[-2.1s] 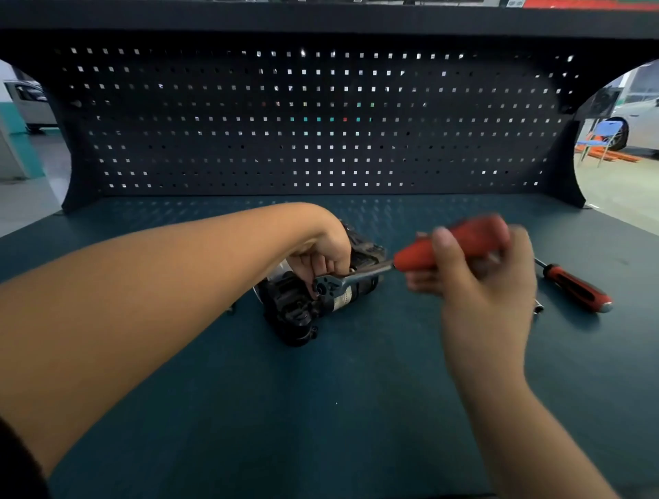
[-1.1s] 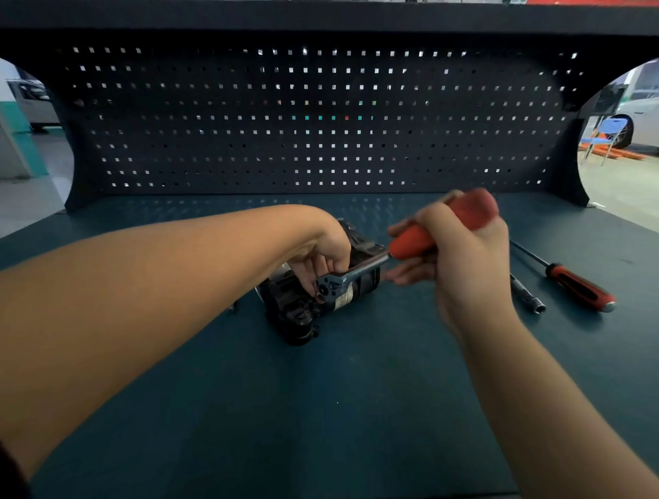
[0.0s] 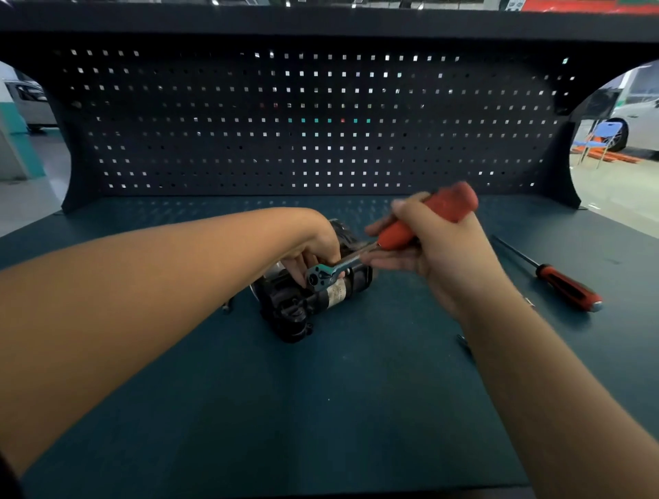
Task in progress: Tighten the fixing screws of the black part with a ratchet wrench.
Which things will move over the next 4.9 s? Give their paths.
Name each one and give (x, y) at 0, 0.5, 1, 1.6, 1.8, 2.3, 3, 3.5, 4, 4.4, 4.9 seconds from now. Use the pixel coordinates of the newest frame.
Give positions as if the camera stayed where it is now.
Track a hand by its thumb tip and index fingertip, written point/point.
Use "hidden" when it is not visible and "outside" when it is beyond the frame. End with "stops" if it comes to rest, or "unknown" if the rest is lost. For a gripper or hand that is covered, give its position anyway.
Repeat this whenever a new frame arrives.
red-handled ratchet wrench: (389, 239) (413, 309) (399, 269) (385, 261) (369, 240) (415, 300) (400, 271) (400, 306) (399, 284) (475, 261) (529, 268)
black and silver motor assembly: (314, 288) (314, 288) (314, 288) (314, 288) (314, 288) (314, 288) (314, 288) (314, 288) (310, 271) (310, 271) (326, 256)
left hand: (333, 275)/(322, 272) (340, 277)/(324, 279) (338, 277)/(320, 272) (339, 273)/(328, 272) (340, 274)/(323, 263) (336, 281)/(326, 278) (341, 263)/(323, 273) (338, 267)/(317, 272) (249, 265)/(247, 276) (263, 250)/(271, 266) (302, 236)/(289, 221)
right hand: (390, 203)/(390, 219) (425, 297)/(422, 305) (396, 251)/(392, 255) (381, 242)/(382, 244) (362, 224)/(365, 236) (427, 285)/(425, 294) (399, 252)/(402, 260) (408, 289)/(402, 298) (407, 264)/(398, 275) (485, 241)/(472, 247) (546, 246)/(542, 252)

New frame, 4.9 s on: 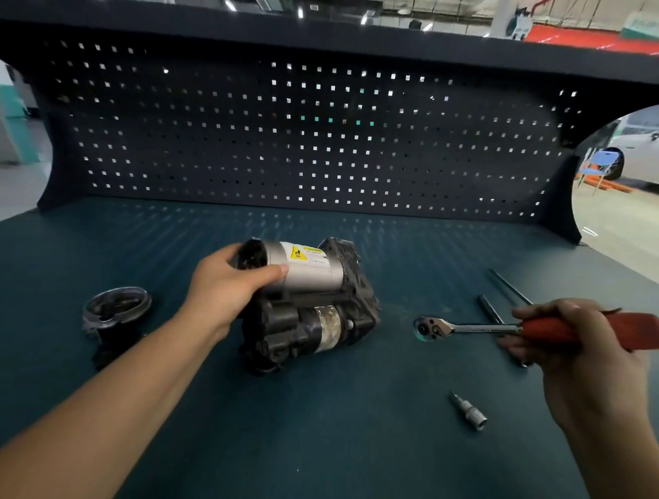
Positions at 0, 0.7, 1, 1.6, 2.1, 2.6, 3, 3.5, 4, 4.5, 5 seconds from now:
red-handled ratchet wrench: (533, 329) (541, 348) (426, 294) (392, 272) (390, 272) (479, 238) (428, 264) (439, 267) (444, 277) (447, 291) (456, 299)
black and silver motor assembly: (307, 299) (340, 277) (342, 273) (338, 268) (341, 268) (338, 266) stops
left hand: (284, 269)/(271, 251) (406, 245)/(375, 212) (413, 254)/(388, 213) (383, 277)/(314, 184) (367, 270)/(381, 179) (367, 247)/(386, 191) (376, 217)/(370, 191) (376, 215)/(365, 192) (377, 214)/(365, 190) (371, 209)/(362, 189) (378, 216)/(358, 178)
right hand: (553, 306)/(549, 315) (557, 313)/(553, 326) (408, 237)/(412, 214) (376, 215)/(374, 238) (379, 215)/(369, 231) (501, 218)/(508, 226) (447, 250)/(446, 254) (458, 252)/(457, 259) (466, 263)/(465, 271) (469, 282)/(469, 288) (481, 289)/(477, 296)

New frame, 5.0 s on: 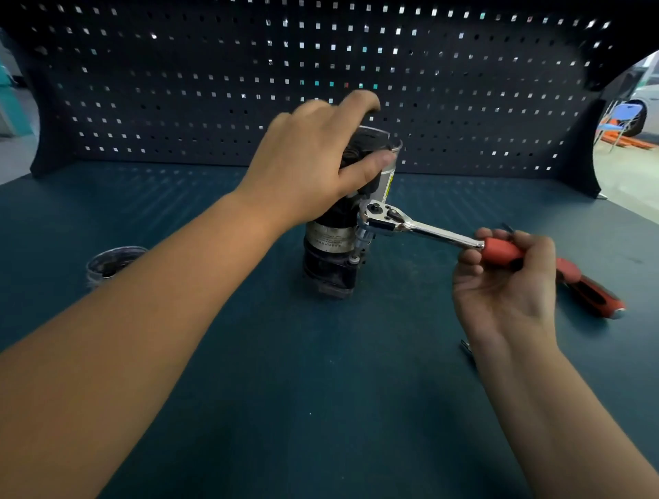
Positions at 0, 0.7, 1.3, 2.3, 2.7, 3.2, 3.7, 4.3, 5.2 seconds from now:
red-handled ratchet wrench: (475, 244) (480, 257) (457, 305) (437, 216) (471, 284) (460, 291) (451, 216) (451, 287) (452, 239)
black and silver motor assembly: (343, 211) (341, 199) (346, 199) (342, 191) stops
left hand: (393, 148)/(368, 111) (370, 243)/(357, 235) (378, 231)/(359, 241) (372, 236)/(354, 244) (385, 233)/(361, 235) (373, 230)/(360, 237) (379, 233)/(357, 231) (373, 226)/(356, 236) (370, 228)/(354, 228)
right hand: (502, 233)/(499, 239) (510, 245)/(512, 255) (458, 313)/(469, 302) (458, 203)/(456, 209) (499, 273)/(503, 295) (475, 286)/(468, 287) (467, 206)/(472, 211) (478, 274)/(488, 299) (473, 226)/(475, 232)

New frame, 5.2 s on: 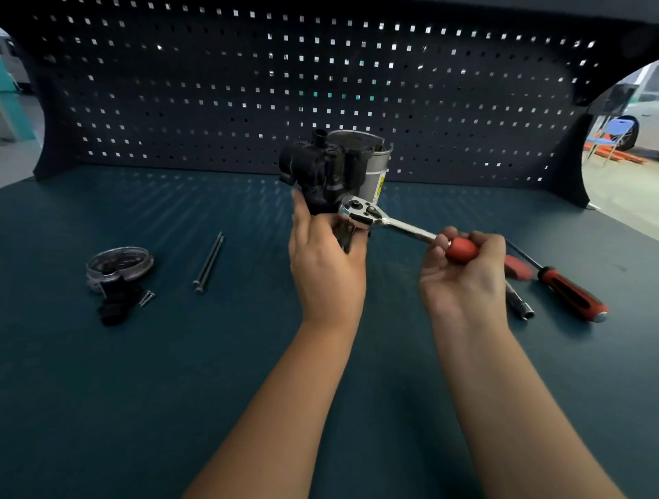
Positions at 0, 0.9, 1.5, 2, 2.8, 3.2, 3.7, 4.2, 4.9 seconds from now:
red-handled ratchet wrench: (438, 241) (421, 197) (437, 265) (436, 226) (418, 196) (433, 267) (432, 212) (434, 266) (426, 203)
left hand: (361, 230)/(345, 230) (362, 228)/(348, 223) (357, 230)/(348, 230) (364, 227)/(351, 223) (359, 224)/(345, 218) (362, 227)/(351, 224) (358, 224)/(349, 217) (368, 224)/(354, 223) (361, 222)/(351, 218)
right hand: (458, 229)/(459, 234) (438, 176)/(435, 185) (466, 253)/(466, 260) (451, 212)/(454, 221) (436, 169)/(435, 180) (465, 261)/(461, 266) (448, 197)/(449, 203) (467, 259)/(466, 263) (442, 185)/(443, 191)

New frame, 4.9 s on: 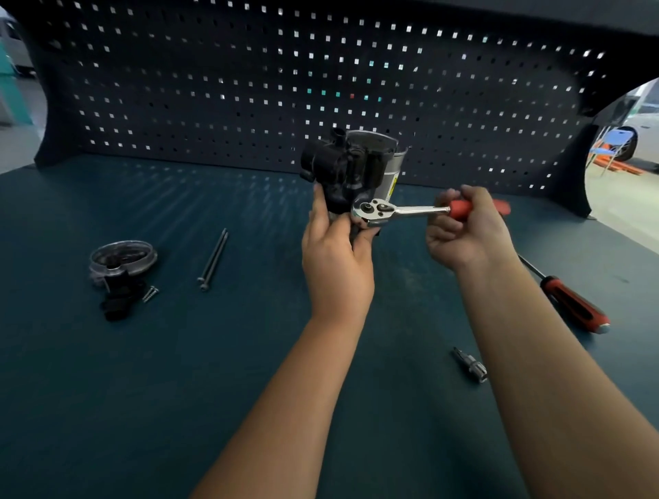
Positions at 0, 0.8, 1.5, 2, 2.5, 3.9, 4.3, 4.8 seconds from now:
red-handled ratchet wrench: (437, 210) (447, 234) (440, 282) (437, 209) (430, 294) (426, 201) (443, 260) (447, 267)
left hand: (371, 227)/(361, 222) (362, 227)/(356, 225) (375, 227)/(363, 224) (366, 226)/(357, 222) (363, 229)/(359, 233) (369, 225)/(358, 221) (380, 237)/(364, 218) (363, 245)/(362, 218)
right hand: (453, 193)/(455, 198) (478, 216)/(470, 226) (470, 278)/(469, 280) (452, 195)/(455, 200) (451, 288)/(441, 287) (447, 177)/(437, 187) (456, 254)/(459, 258) (483, 260)/(474, 265)

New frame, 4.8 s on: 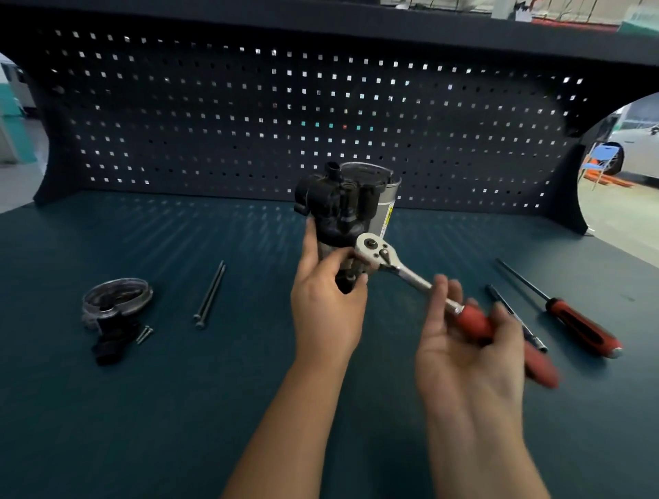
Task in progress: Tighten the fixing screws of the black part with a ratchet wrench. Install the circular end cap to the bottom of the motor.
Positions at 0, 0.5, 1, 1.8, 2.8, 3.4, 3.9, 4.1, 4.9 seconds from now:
red-handled ratchet wrench: (451, 305) (477, 292) (443, 324) (437, 330) stops
black and silver motor assembly: (347, 224) (347, 232) (346, 232) (352, 231) (307, 280) (311, 278) stops
circular metal end cap: (117, 298) (117, 298) (117, 298) (117, 298) (117, 298) (117, 298) (121, 296) (120, 297) (139, 137)
left hand: (363, 276)/(361, 249) (314, 282)/(357, 247) (325, 278)/(356, 245) (334, 277)/(355, 256) (264, 278)/(251, 249) (269, 254)/(275, 239) (106, 299)/(71, 307) (99, 310)/(95, 311) (115, 133)/(170, 135)
right hand: (487, 289)/(478, 296) (447, 297)/(452, 295) (430, 341)/(423, 331) (368, 200)/(361, 202) (312, 289)/(340, 248) (306, 326)/(333, 270) (310, 321)/(329, 269) (312, 320)/(331, 273) (311, 322)/(336, 274)

